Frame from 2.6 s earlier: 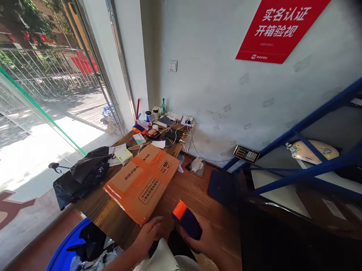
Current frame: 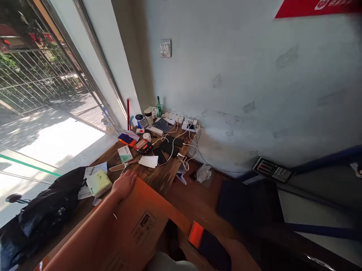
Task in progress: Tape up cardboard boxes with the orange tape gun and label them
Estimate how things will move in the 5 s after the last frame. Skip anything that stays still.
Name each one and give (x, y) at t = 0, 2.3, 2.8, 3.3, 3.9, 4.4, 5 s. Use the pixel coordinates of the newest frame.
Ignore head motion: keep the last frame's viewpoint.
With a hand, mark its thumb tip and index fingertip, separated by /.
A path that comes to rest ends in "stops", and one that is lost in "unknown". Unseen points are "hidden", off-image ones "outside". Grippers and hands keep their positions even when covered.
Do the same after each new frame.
orange and blue tape gun: (208, 245) hidden (193, 227) (187, 187) (154, 176) (155, 179) (172, 180)
printed cardboard box with orange tape: (127, 230) (112, 218) (114, 217) (117, 217) (127, 230) (108, 240) (94, 245)
left hand: (136, 174)/(138, 176) (168, 223)/(178, 216) unknown

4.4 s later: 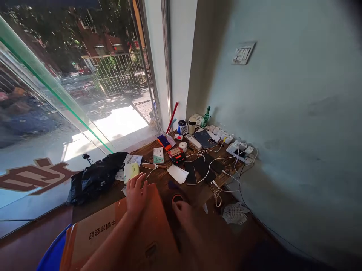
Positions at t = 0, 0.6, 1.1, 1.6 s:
orange and blue tape gun: (178, 197) (199, 220) outside hidden
printed cardboard box with orange tape: (122, 233) (112, 232) stops
left hand: (147, 179)/(147, 173) (182, 205)/(183, 190) outside unknown
right hand: (172, 200)/(171, 205) (200, 222)/(198, 207) unknown

